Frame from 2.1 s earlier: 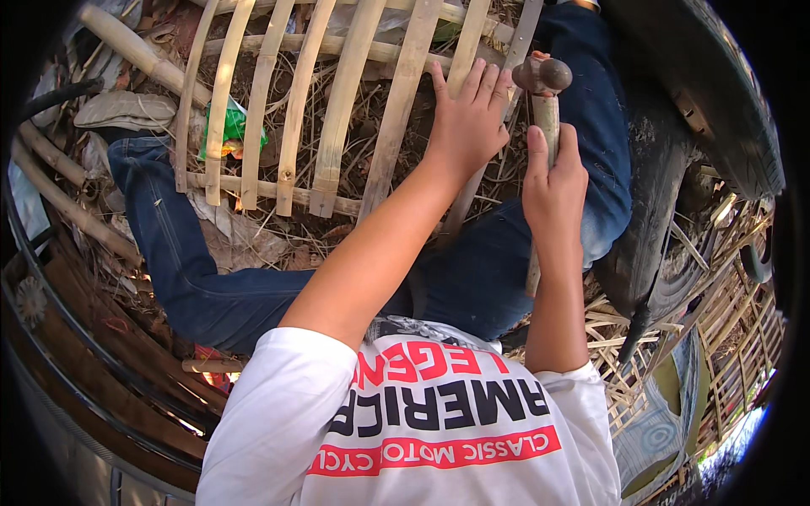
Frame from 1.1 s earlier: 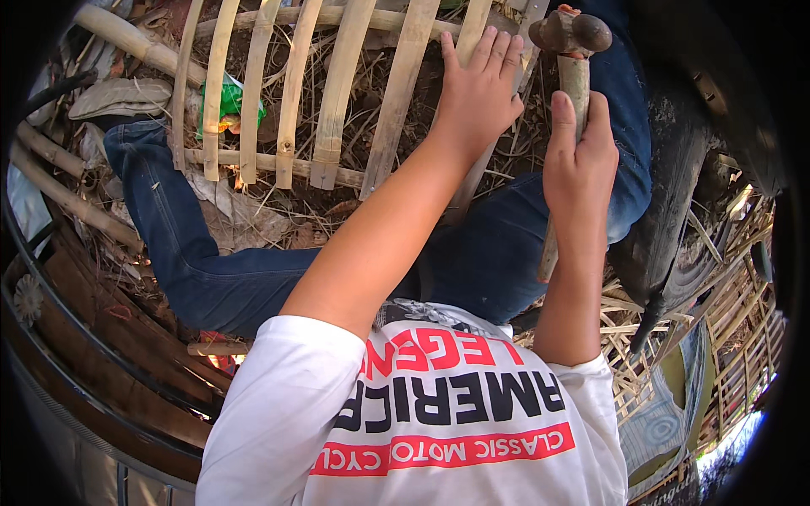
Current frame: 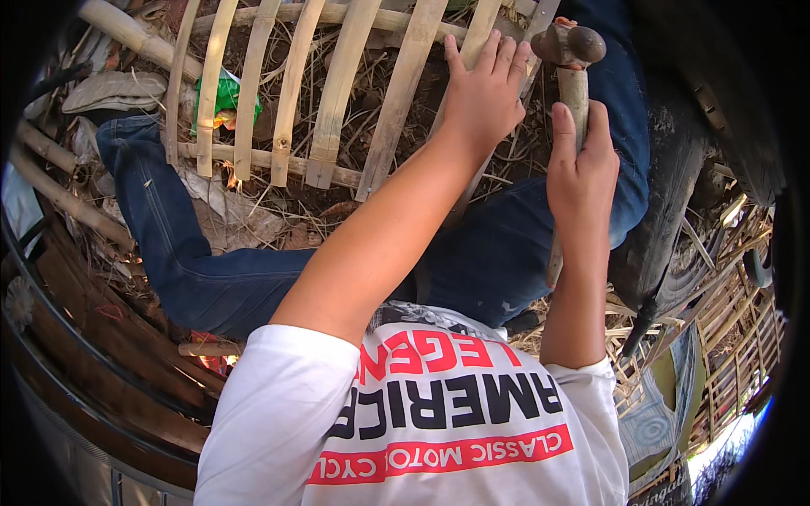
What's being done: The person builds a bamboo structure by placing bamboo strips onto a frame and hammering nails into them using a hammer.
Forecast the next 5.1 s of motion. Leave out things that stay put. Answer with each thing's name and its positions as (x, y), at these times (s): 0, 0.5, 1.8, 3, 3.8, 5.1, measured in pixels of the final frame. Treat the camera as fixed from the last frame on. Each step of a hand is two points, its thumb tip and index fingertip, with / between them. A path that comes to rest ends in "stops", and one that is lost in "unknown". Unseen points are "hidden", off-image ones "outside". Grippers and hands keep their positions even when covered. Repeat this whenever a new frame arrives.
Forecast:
wooden-handled hammer: (573, 114) (563, 112) (560, 121) (561, 124) (540, 95) (539, 95)
left hand: (523, 98)/(519, 54) (520, 96)/(520, 50) (521, 93)/(526, 45) (524, 104)/(520, 36) (422, 35)/(446, 24) (428, 36)/(458, 20)
right hand: (560, 104)/(571, 114) (554, 103)/(569, 112) (548, 101)/(564, 110) (546, 98)/(554, 101) (521, 79)/(535, 73) (521, 82)/(533, 73)

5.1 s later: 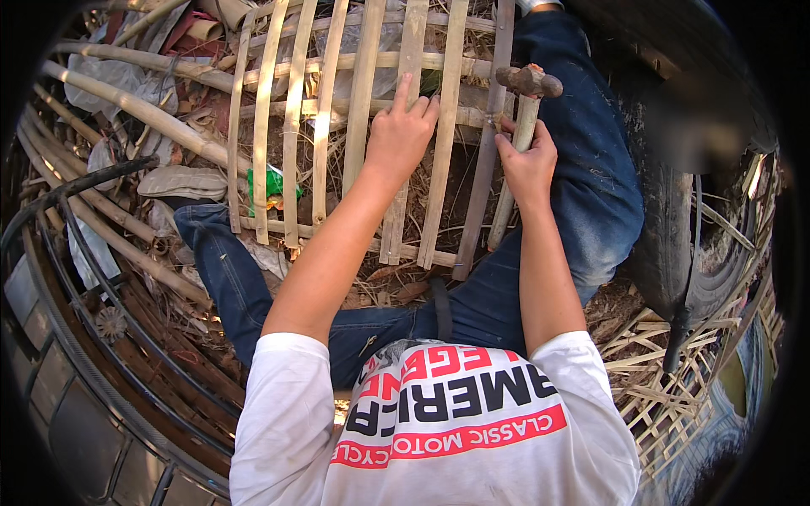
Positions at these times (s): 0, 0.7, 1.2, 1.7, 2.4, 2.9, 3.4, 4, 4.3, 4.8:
wooden-handled hammer: (520, 142) (521, 142) (520, 141) (521, 136) (517, 135) (534, 143) (565, 169) (536, 179) stops
left hand: (416, 120)/(435, 98) (423, 117)/(435, 98) (426, 116)/(437, 101) (422, 116)/(435, 101) (485, 169)/(479, 110) (504, 158)/(484, 98) (503, 159)/(488, 98) (508, 153)/(490, 93) stops
right hand: (501, 136)/(511, 124) (501, 132)/(513, 125) (500, 129)/(513, 127) (501, 129)/(512, 124) (498, 127)/(513, 124) (517, 127)/(525, 125) (538, 156)/(550, 158) (522, 166)/(537, 173) (523, 163)/(538, 171) (522, 162)/(537, 167)

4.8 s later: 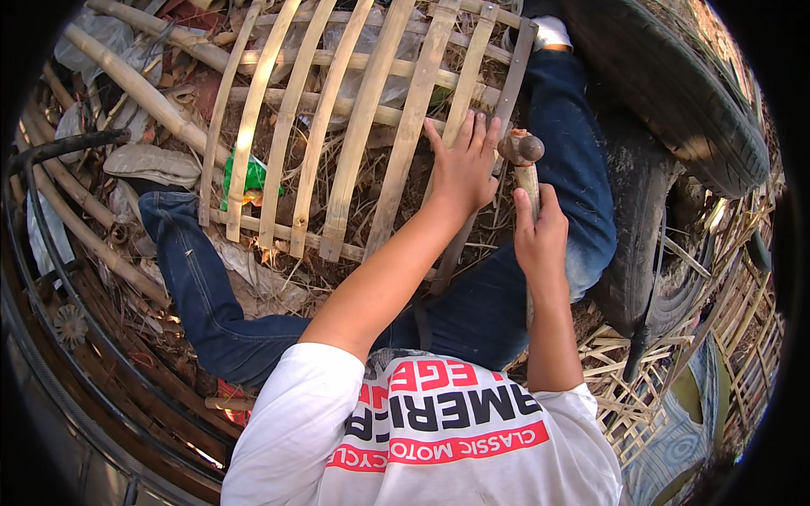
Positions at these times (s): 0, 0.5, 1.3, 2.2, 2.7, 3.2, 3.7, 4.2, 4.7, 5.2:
wooden-handled hammer: (528, 202) (525, 200) (531, 200) (543, 196) (530, 194) (525, 192) (522, 191) (529, 194) (523, 198) (540, 200)
left hand: (494, 176)/(493, 119) (495, 174)/(491, 118) (493, 172)/(494, 120) (495, 171)/(494, 119) (493, 167)/(493, 122) (493, 151)/(492, 110) (497, 167)/(492, 131) (507, 163)/(497, 114) (499, 161)/(495, 115) (499, 158)/(493, 115)

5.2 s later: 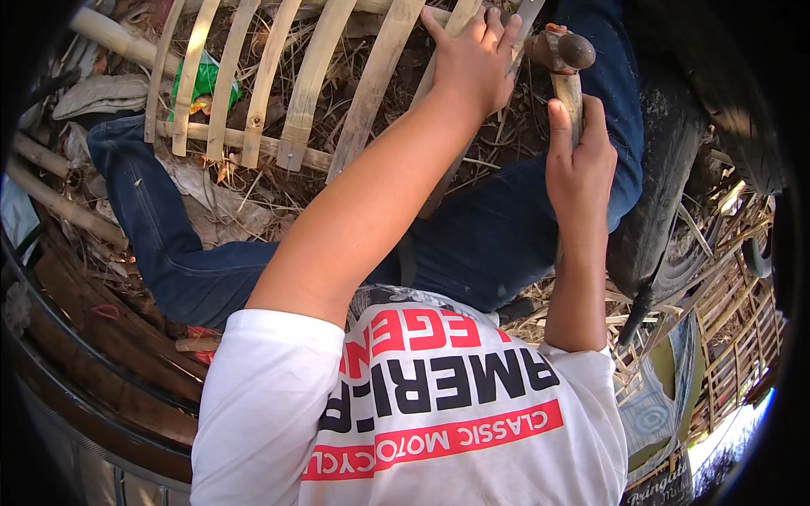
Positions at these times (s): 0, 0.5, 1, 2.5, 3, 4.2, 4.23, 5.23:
wooden-handled hammer: (568, 116) (573, 116) (575, 121) (554, 104) (567, 112) (562, 70) (557, 63) (592, 84)
left hand: (514, 64)/(512, 16) (520, 74)/(515, 13) (517, 82)/(512, 17) (521, 83)/(532, 16) (507, 76)/(526, 16) (514, 75)/(525, 16) (514, 76)/(527, 16) (503, 64)/(518, 11)
right hand: (556, 100)/(570, 104) (555, 102)/(571, 102) (565, 106)/(573, 111) (540, 88)/(553, 95) (554, 92)/(562, 98) (515, 57)/(558, 52) (510, 51)/(554, 45) (564, 47)/(580, 64)

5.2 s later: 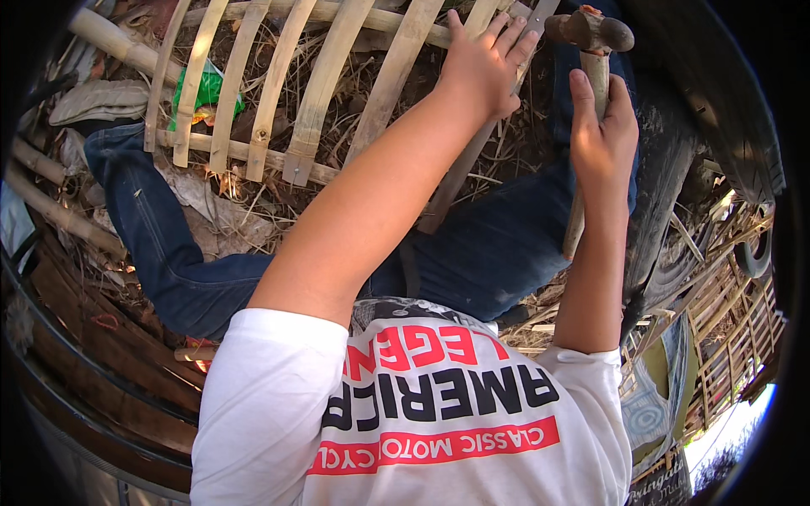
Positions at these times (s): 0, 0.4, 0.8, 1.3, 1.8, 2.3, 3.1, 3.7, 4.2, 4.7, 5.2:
wooden-handled hammer: (595, 108) (564, 139) (565, 129) (569, 123) (558, 114) (565, 128) (580, 119) (565, 118) (557, 120) (573, 126) (592, 134)
left hand: (507, 81)/(525, 29) (521, 84)/(534, 26) (523, 84)/(533, 30) (523, 76)/(526, 27) (528, 97)/(531, 40) (526, 98)/(534, 37) (518, 96)/(531, 35) (515, 107)/(533, 26) (514, 96)/(537, 23) (517, 105)/(533, 31) (514, 112)/(539, 35)
right hand: (571, 72)/(584, 87) (543, 116)/(557, 118) (549, 100)/(555, 106) (562, 89)/(565, 102) (546, 89)/(558, 94) (549, 96)/(560, 103) (565, 94)/(571, 104) (551, 92)/(562, 100) (548, 94)/(558, 108) (561, 97)/(569, 108) (576, 98)/(576, 111)

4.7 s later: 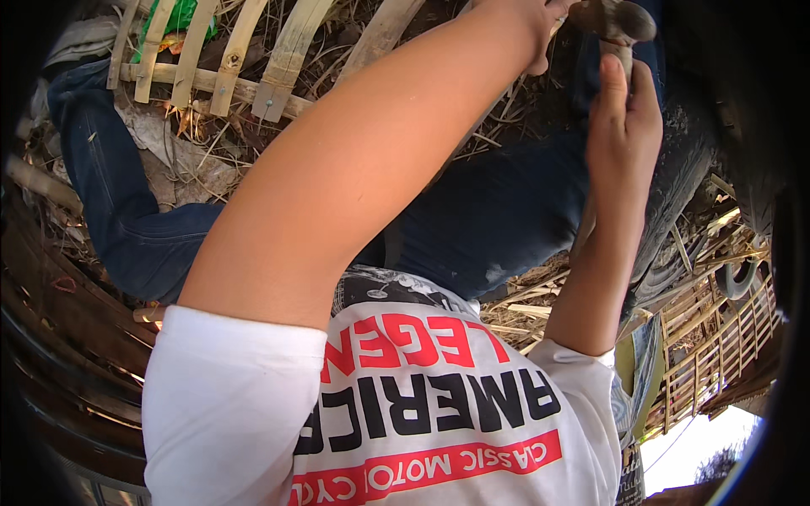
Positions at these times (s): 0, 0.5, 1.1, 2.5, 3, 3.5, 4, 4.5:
wooden-handled hammer: (613, 91) (631, 106) (629, 100) (567, 70) (553, 64) (538, 56) stops
left hand: (543, 57)/outside (538, 63)/outside (539, 53)/outside outside outside outside outside outside
right hand: (608, 56)/(608, 72) (623, 63)/(613, 79) (622, 50)/(611, 68) (563, 27)/(572, 29) (547, 39)/(567, 21) (532, 25)/(552, 24) stops

